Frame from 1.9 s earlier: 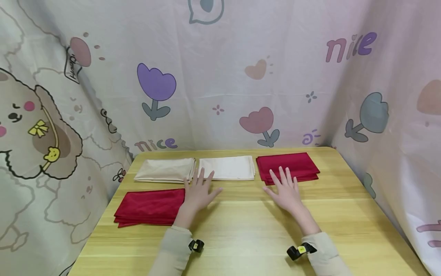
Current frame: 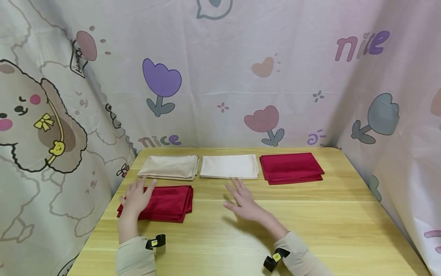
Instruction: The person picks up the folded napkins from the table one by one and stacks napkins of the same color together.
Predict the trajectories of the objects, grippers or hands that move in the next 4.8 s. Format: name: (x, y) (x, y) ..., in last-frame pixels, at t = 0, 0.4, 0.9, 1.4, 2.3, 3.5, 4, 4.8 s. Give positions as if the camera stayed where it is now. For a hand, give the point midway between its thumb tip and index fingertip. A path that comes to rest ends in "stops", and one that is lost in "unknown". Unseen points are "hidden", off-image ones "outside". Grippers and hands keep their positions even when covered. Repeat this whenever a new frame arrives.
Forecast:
left hand: (144, 179) (131, 184) (118, 189) (105, 194) (105, 194) (127, 196) (129, 200) (129, 196)
right hand: (221, 195) (214, 192) (211, 189) (202, 192) (191, 193) (169, 201) stops

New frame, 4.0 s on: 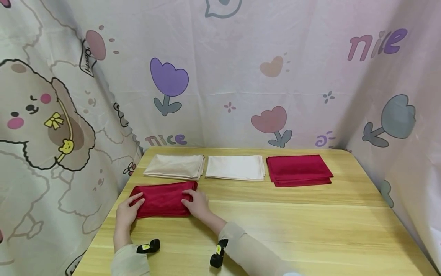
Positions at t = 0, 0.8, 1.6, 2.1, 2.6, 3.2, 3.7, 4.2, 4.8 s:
folded red napkin: (163, 200) (161, 200) (161, 196) (165, 193) (169, 193) (177, 193) (186, 194) (196, 193) (206, 192)
left hand: (135, 198) (135, 195) (132, 191) (135, 188) (138, 188) (147, 188) (157, 189) (167, 189) (178, 189)
right hand: (176, 198) (176, 199) (178, 197) (182, 195) (186, 194) (195, 195) (204, 195) (212, 195) (223, 194)

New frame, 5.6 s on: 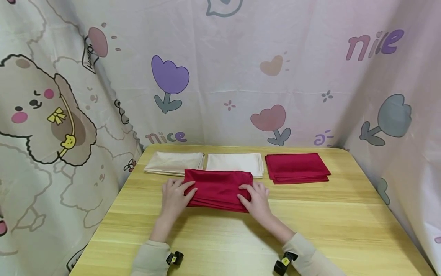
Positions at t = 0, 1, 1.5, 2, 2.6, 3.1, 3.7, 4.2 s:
folded red napkin: (218, 190) (232, 191) (240, 188) (247, 186) (256, 184) (262, 180) (270, 176) (279, 175)
left hand: (190, 187) (205, 189) (213, 187) (221, 186) (229, 184) (234, 180) (243, 177) (252, 175)
right hand: (234, 194) (249, 194) (257, 192) (264, 190) (273, 186) (279, 182) (287, 178) (296, 176)

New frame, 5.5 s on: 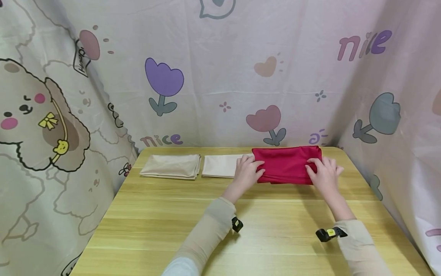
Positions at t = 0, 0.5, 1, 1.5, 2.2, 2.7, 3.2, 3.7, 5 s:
left hand: (261, 167) (266, 164) (270, 163) (271, 162) (271, 164) (270, 167) stops

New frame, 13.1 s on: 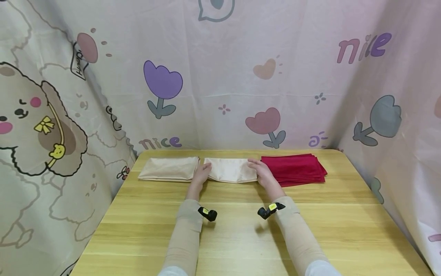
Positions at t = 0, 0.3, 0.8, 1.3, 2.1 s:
right hand: (244, 163) (243, 165) (242, 168) (242, 170) (240, 173)

